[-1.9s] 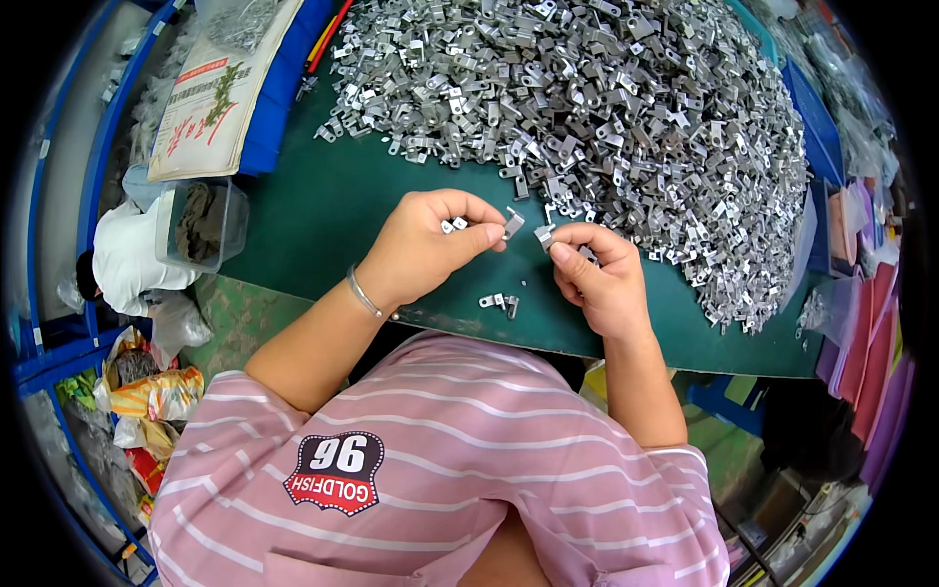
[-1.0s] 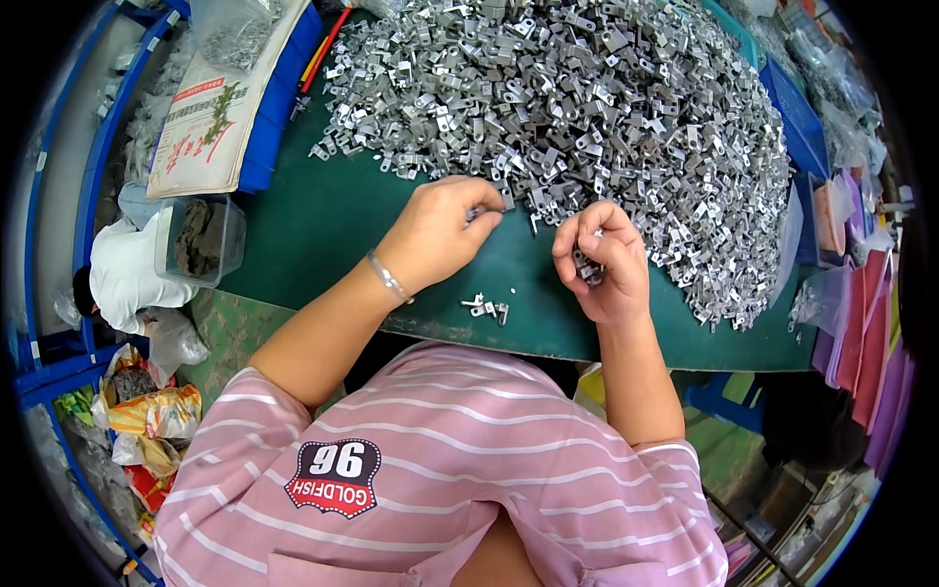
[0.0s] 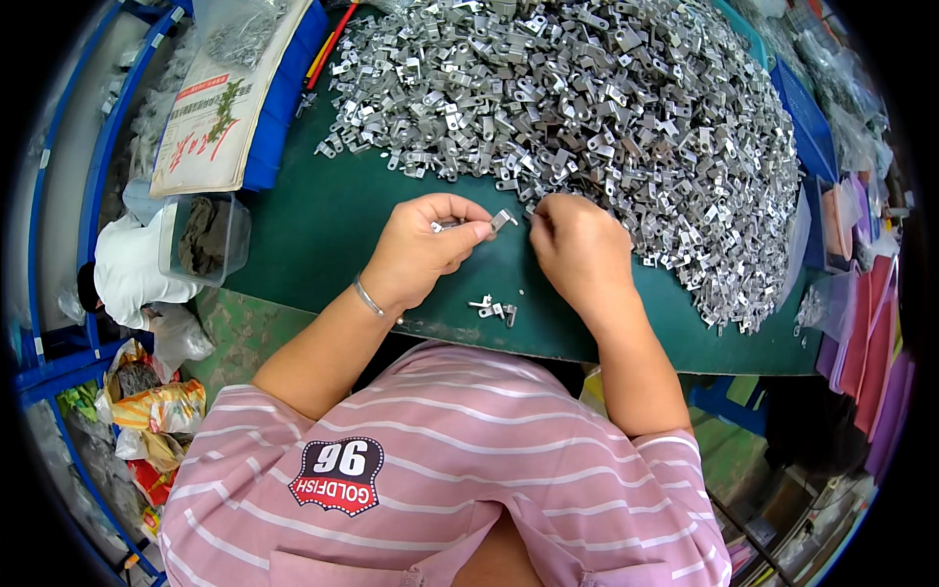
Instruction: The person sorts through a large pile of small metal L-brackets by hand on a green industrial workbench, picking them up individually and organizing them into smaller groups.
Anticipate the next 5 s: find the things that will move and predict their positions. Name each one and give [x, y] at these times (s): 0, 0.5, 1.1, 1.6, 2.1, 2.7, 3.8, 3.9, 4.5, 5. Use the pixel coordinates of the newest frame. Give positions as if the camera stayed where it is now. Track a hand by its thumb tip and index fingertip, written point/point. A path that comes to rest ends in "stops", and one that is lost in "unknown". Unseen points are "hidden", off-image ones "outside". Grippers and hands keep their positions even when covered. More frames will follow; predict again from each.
handful of metal brackets: [442, 226] hidden hidden [465, 274] [468, 263] hidden [462, 232] [457, 236] [461, 234] [540, 218]
handful of metal brackets: [581, 253] [598, 264] [587, 264] [588, 277] [579, 253] [613, 293] [579, 233] [590, 241] [549, 263] [542, 219]
left hand: [482, 229]/[487, 220] [473, 249]/[490, 238] [531, 243]/[532, 231] [500, 233]/[515, 242] [503, 227]/[508, 239] [527, 228]/[527, 221] [500, 247]/[500, 241] [498, 245]/[500, 240] [504, 237]/[508, 228] [570, 209]/[594, 174]
right hand: [543, 214]/[552, 221] [568, 266]/[565, 262] [570, 255]/[583, 249] [562, 262]/[567, 263] [559, 239]/[569, 237] [602, 245]/[592, 255] [557, 219]/[554, 211] [555, 233]/[554, 223] [556, 215]/[536, 221] [575, 181]/[548, 172]

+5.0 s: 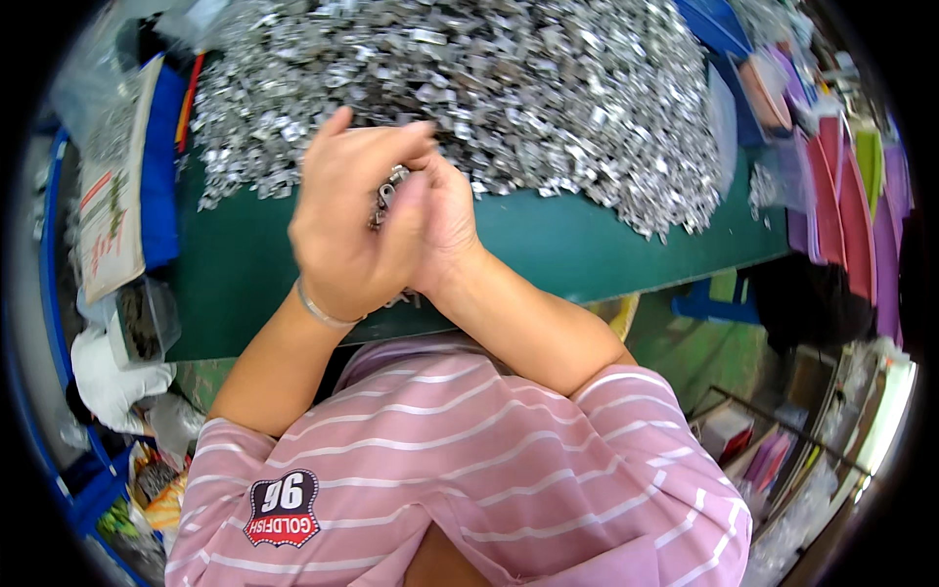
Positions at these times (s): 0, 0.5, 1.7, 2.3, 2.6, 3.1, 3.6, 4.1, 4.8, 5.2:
handful of metal brackets: [387, 195] [631, 340] hidden hidden hidden hidden hidden hidden hidden hidden
handful of metal brackets: [390, 195] [631, 340] hidden hidden hidden hidden hidden hidden hidden hidden
small cluster of metal brackets: [405, 298] [405, 298] [406, 299] [366, 253] [184, 173] hidden hidden hidden hidden hidden
scoop of metal brackets: hidden hidden hidden hidden hidden [239, 160] [231, 142] [275, 179] [425, 242] hidden
left hand: [405, 174]/[410, 129] [264, 189]/[265, 163] [397, 304]/[404, 289] [380, 238]/[374, 208] [195, 166]/[178, 171] [207, 176]/[180, 164] [214, 148]/[212, 139] [335, 250]/[259, 188] [403, 281]/[396, 242] [408, 289]/[403, 264]
right hand: [425, 142]/[390, 145] [651, 317]/[638, 311] [527, 330]/[516, 338] [551, 276]/[537, 302] [632, 302]/[625, 313] [651, 293]/[653, 288] [245, 193]/[218, 167] [296, 238]/[270, 200] [489, 268]/[470, 239] [441, 258]/[430, 245]

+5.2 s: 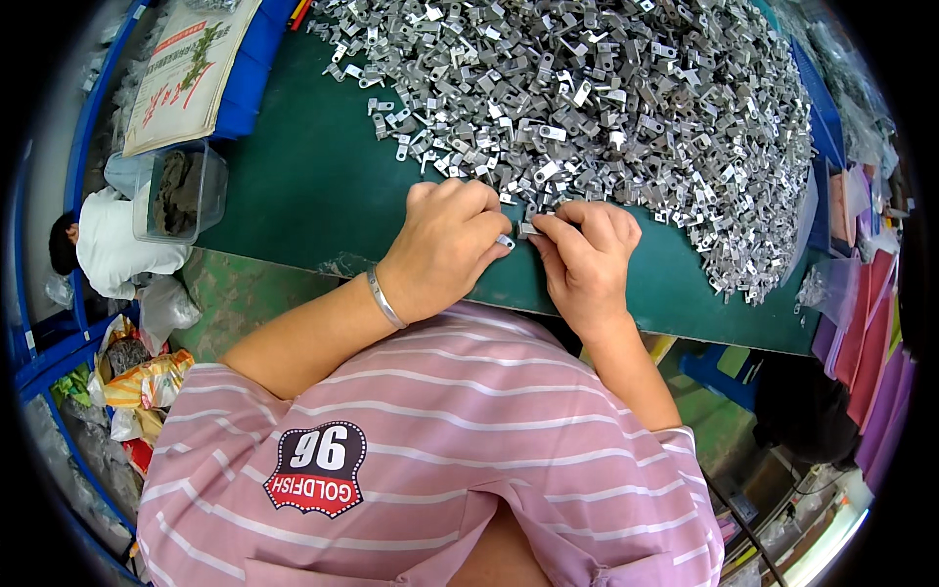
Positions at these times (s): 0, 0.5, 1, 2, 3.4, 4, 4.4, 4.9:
metal L-bracket: hidden hidden hidden hidden [610, 231] [625, 252] hidden hidden
left hand: [498, 254]/[507, 227] [507, 253]/[509, 226] [497, 241]/[506, 224] [525, 236]/[537, 247] outside outside stops
right hand: [543, 236]/[543, 220] [580, 256]/[578, 241] [577, 257]/[583, 254] [582, 254]/[603, 235] [631, 247]/[620, 224] [634, 259]/[630, 258] [648, 271]/[647, 257] [616, 265]/[617, 264]

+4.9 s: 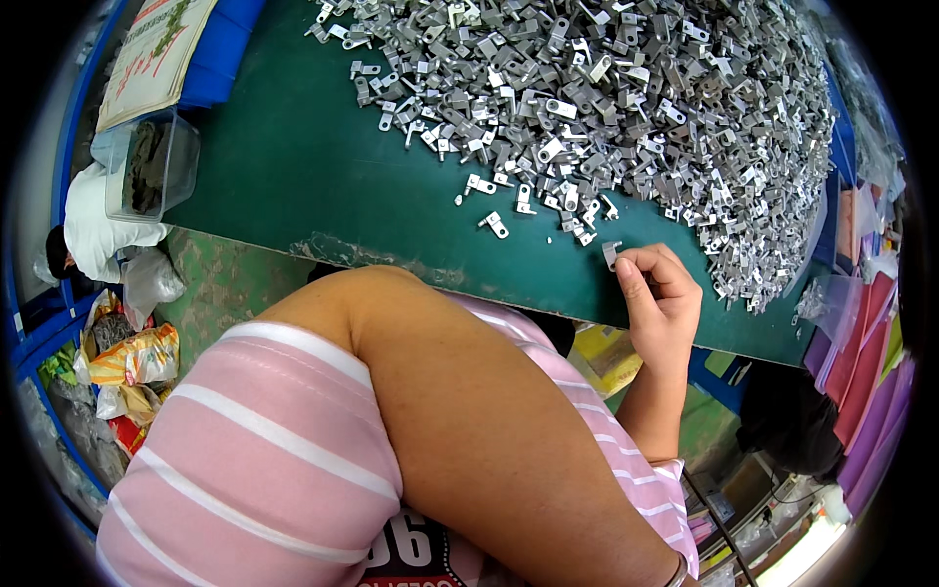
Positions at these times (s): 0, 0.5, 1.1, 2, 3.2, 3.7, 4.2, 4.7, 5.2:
handful of metal brackets: hidden hidden hidden hidden [487, 230] [505, 240] [519, 193] [514, 197] [509, 202]
handful of metal brackets: [651, 282] [660, 286] [666, 274] [615, 267] [607, 238] [634, 290] [624, 236] [641, 251] [637, 289]
metal L-bracket: hidden hidden hidden hidden hidden hidden hidden [592, 228] [636, 245]
left hand: outside outside [572, 223]/[581, 218] [548, 195]/[557, 228] [535, 201]/[537, 215] [490, 204]/[519, 231] [543, 199]/[541, 185] [549, 195]/[556, 188] [548, 221]/[551, 214]
right hand: [618, 261]/[620, 260] [666, 253]/[651, 239] [637, 251]/[637, 243] [583, 248]/[594, 237] [583, 215]/[592, 209] [629, 242]/[608, 243] [588, 215]/[596, 202] [605, 228]/[601, 215] [646, 243]/[636, 223]

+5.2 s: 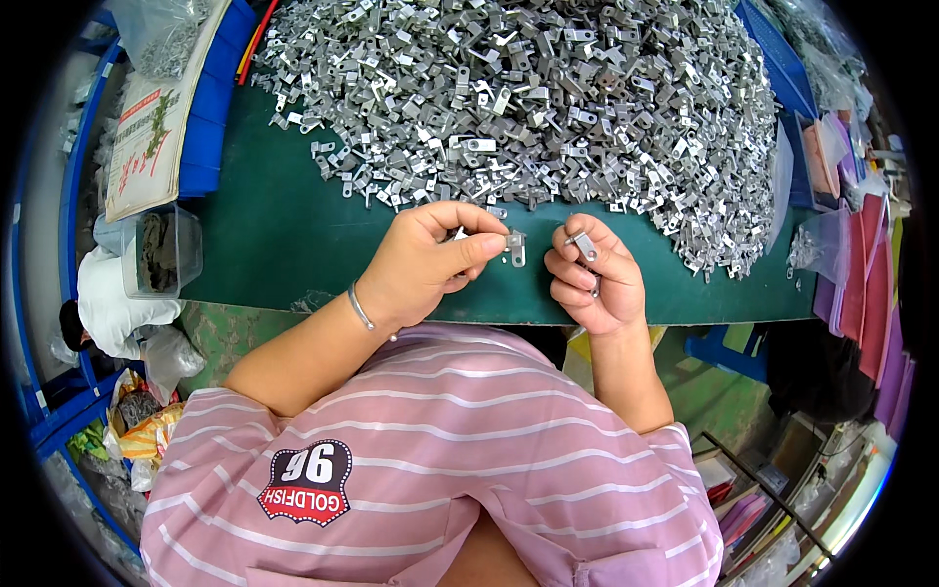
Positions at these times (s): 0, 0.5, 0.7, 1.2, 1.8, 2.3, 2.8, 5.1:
handful of metal brackets: [459, 235] [430, 231] [443, 236] [444, 253] hidden hidden [414, 287] [372, 244]
handful of metal brackets: [593, 285] [657, 315] [645, 313] [612, 308] [582, 251] [576, 253] [568, 255] hidden
metal L-bracket: [582, 245] [656, 311] [643, 354] hidden hidden hidden hidden hidden
left hand: [495, 243]/[499, 236] [456, 238]/[467, 225] [477, 244]/[482, 234] [487, 267]/[483, 261] [424, 217]/[437, 218] [476, 278]/[477, 260] [446, 242]/[460, 252] [371, 200]/[396, 195]
right hand: [592, 241]/[577, 226] [666, 309]/[655, 297] [648, 349]/[642, 344] [574, 294]/[575, 284] [541, 246]/[542, 239] [510, 235]/[512, 228] [527, 243]/[520, 247] [514, 294]/[520, 281]

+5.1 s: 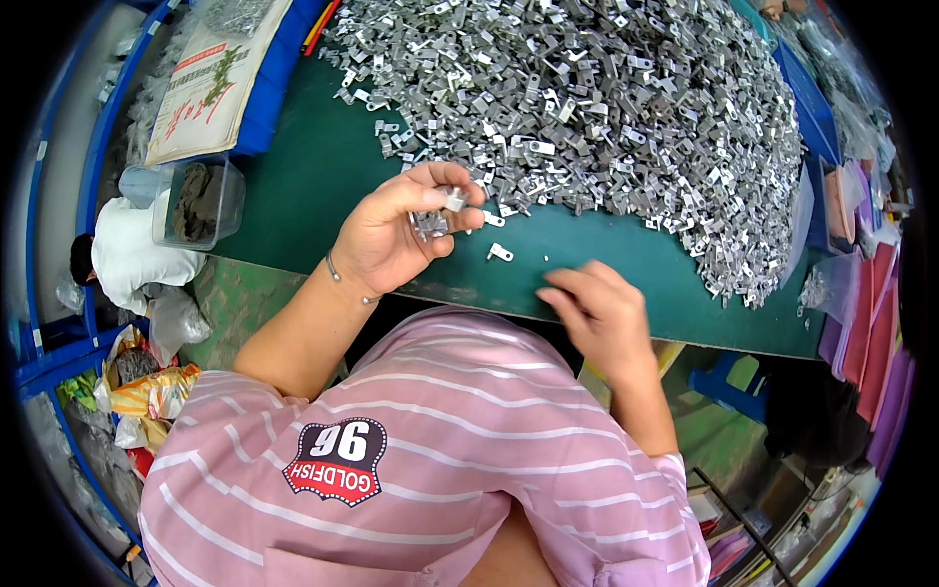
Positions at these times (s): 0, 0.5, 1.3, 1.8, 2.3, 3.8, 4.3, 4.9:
handful of metal brackets: [430, 223] [444, 224] [465, 226] [461, 221] [480, 236] [499, 293] hidden hidden
handful of metal brackets: hidden [571, 288] [560, 251] [554, 231] [559, 254] [591, 292] hidden hidden
metal L-bracket: hidden hidden [501, 234] [495, 223] [529, 238] [553, 273] hidden hidden
left hand: [435, 182]/[460, 181] [488, 231]/[492, 217] [490, 237]/[501, 221] [479, 226]/[490, 214] [516, 244]/[513, 242] [540, 264]/[550, 265] [533, 227]/[538, 214] [511, 264]/[517, 255]
right hand: [551, 292]/[559, 280] [562, 243]/[537, 252] [539, 187]/[553, 186] [540, 221]/[545, 202] [530, 246]/[535, 227] [562, 280]/[567, 274] [659, 382]/[664, 381] [584, 216]/[594, 214]

